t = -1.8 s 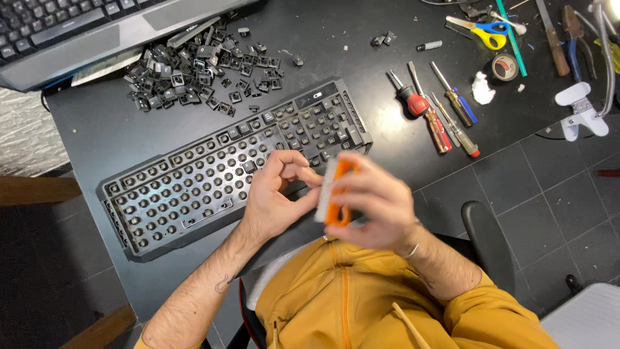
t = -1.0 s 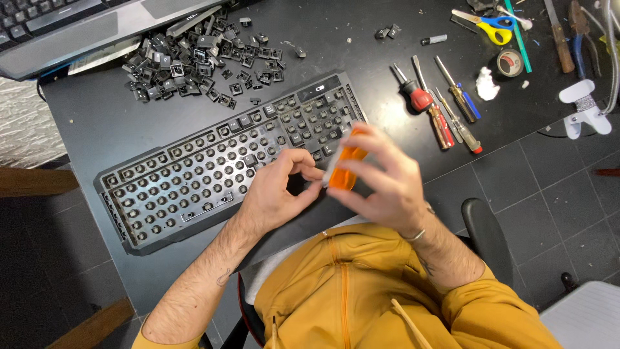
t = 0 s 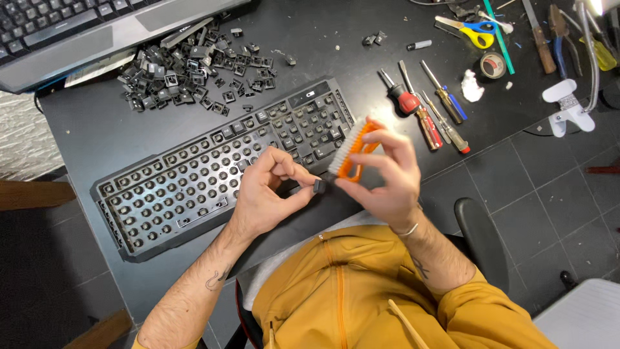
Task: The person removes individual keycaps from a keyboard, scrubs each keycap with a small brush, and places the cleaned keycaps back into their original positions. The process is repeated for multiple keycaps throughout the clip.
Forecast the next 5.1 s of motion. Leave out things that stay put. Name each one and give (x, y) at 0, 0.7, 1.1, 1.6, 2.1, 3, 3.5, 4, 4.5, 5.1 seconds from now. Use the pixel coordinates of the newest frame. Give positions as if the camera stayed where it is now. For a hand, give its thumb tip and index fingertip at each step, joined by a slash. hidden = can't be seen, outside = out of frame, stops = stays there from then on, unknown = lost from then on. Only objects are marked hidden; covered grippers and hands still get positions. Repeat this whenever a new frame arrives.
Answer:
orange scrub brush with white bristles: (355, 150) (325, 198) (360, 158) (349, 158) (349, 161) (342, 175) (353, 174) (357, 171) stops
small black keycap: (320, 186) (313, 181) (320, 182) (320, 183) (321, 189) (322, 192) (301, 168) (204, 195) (156, 216) (156, 215)
left hand: (316, 189)/(295, 175) (318, 188)/(292, 169) (318, 188)/(293, 173) (319, 189)/(295, 173) (321, 193)/(302, 179) (323, 196)/(303, 174) (300, 173)/(304, 161) (206, 199)/(206, 189) (163, 220)/(153, 212) (164, 221)/(149, 206)
right hand: (334, 174)/(353, 158) (314, 239)/(327, 209) (336, 186)/(359, 165) (331, 189)/(351, 167) (331, 191)/(345, 173) (327, 210)/(342, 194) (353, 201)/(363, 186) (354, 191)/(364, 180) (353, 182)/(362, 179) (355, 183)/(365, 178)

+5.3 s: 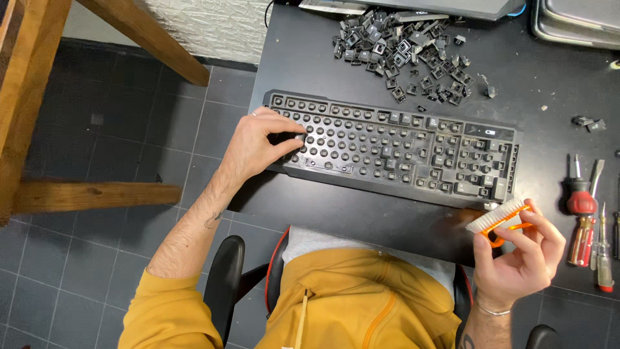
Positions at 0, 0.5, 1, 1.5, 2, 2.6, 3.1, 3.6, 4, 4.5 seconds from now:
orange scrub brush with white bristles: (500, 221) (499, 219) (496, 218) (496, 220) (499, 221) (506, 219) (511, 223) (512, 223) (513, 223) (513, 218)
wide black keycap: hidden hidden hidden hidden hidden hidden hidden (421, 48) (459, 63) (472, 184)
left hand: (302, 142)/(305, 132) (303, 140)/(305, 133) (303, 140)/(305, 132) (307, 167)/(295, 132) (313, 170)/(301, 139) (364, 116)/(362, 71) (409, 52)/(432, 37) (402, 42)/(425, 43) (456, 69)/(469, 58) (462, 194)/(481, 183)

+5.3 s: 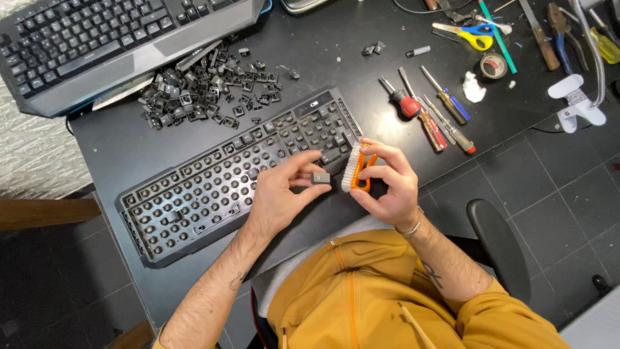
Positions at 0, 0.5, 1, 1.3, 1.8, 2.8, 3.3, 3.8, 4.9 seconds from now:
orange scrub brush with white bristles: (358, 168) (338, 177) (338, 183) (344, 183) (349, 171) (338, 196) (335, 207) (333, 221) (354, 164)
wide black keycap: (321, 177) (322, 183) (322, 183) (327, 194) (328, 196) (325, 207) (323, 208) (321, 201) (327, 199)
left hand: (327, 187)/(319, 155) (322, 183)/(329, 173) (319, 183)/(324, 176) (325, 195)/(330, 189) (321, 201)/(326, 190) (323, 209)/(328, 201) (323, 209)/(330, 201) (322, 203)/(327, 194) (321, 208)/(327, 193)
right hand: (350, 188)/(361, 176) (334, 194)/(342, 182) (336, 201)/(343, 189) (329, 210)/(343, 198) (335, 192)/(350, 185) (332, 225)/(336, 222) (331, 232)/(331, 227) (328, 256)/(331, 243) (349, 192)/(361, 168)

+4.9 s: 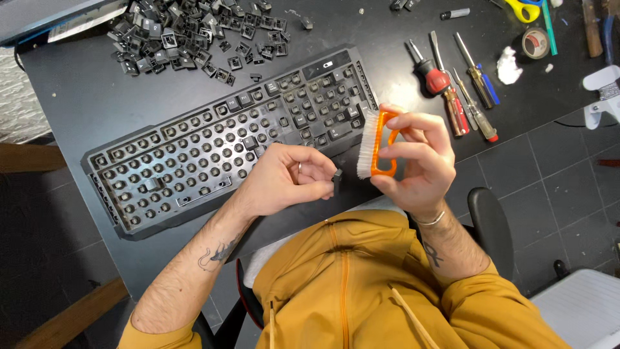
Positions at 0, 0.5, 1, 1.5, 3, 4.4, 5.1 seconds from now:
orange scrub brush with white bristles: (376, 144) (363, 142) (357, 201) (361, 174) (347, 189) (340, 194) (349, 198)
wide black keycap: (336, 180) (340, 183) (338, 175) (338, 175) (330, 161) (343, 171) (335, 178)
left hand: (328, 189)/(337, 173) (337, 184)/(343, 183) (338, 177)/(342, 175) (338, 175)/(340, 173) (327, 160)/(329, 161) (339, 177)/(341, 168) (335, 182)/(318, 173)
right hand: (367, 177)/(382, 150) (344, 164)/(357, 154) (355, 243)/(360, 224) (362, 213)/(366, 183) (342, 228)/(350, 208) (329, 212)/(338, 182) (340, 227)/(344, 201)

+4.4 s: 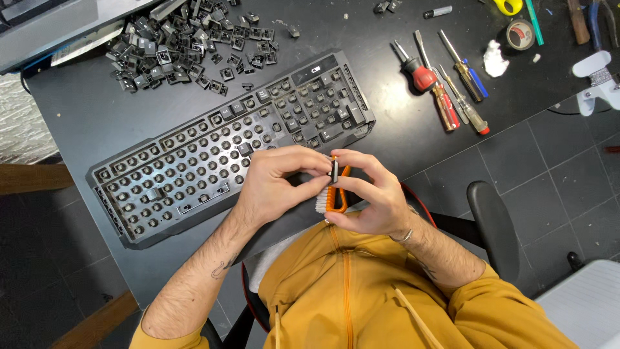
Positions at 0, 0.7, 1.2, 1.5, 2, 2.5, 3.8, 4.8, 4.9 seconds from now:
orange scrub brush with white bristles: (333, 194) (341, 197) (349, 168) (356, 156) (344, 185) (352, 167) (361, 166) (334, 194) (341, 184)
wide black keycap: (334, 172) (327, 179) (332, 190) (335, 189) (331, 186) (334, 179) (325, 169) (312, 152) (310, 148)
left hand: (330, 178)/(331, 169) (327, 183)/(310, 174) (331, 192)/(315, 183) (332, 193)/(311, 184) (330, 189)/(307, 180) (326, 180)/(334, 170) (324, 176)/(325, 144) (310, 153)/(310, 139) (307, 151)/(309, 137)
right hand: (324, 212)/(330, 182) (334, 226)/(337, 201) (337, 194)/(346, 171) (340, 178)/(352, 158) (333, 213)/(340, 192) (339, 200)/(355, 175) (351, 199)/(364, 166) (325, 223)/(334, 203) (331, 218)/(340, 196)

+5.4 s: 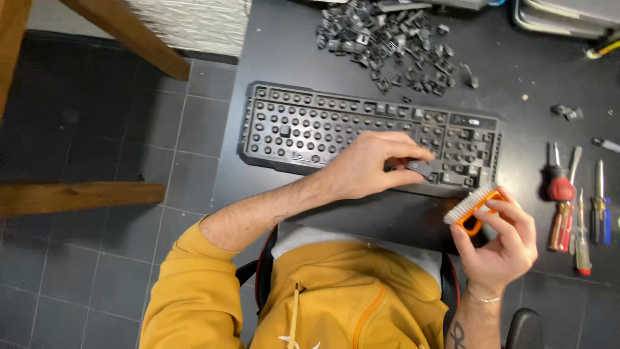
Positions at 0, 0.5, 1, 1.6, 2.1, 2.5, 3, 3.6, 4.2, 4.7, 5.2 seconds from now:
wide black keycap: (419, 168) (256, 140) (254, 137) (256, 137) (256, 137) (280, 130) (401, 161) (399, 159) (403, 157) stops
left hand: (422, 180)/(434, 158) (260, 147)/(261, 132) (259, 144)/(260, 129) (262, 144)/(263, 130) (262, 146)/(263, 130) (285, 137)/(285, 122) (402, 167)/(410, 155) (393, 163)/(402, 156) (398, 156)/(404, 146) (398, 157)/(396, 156) (399, 160)/(395, 159)

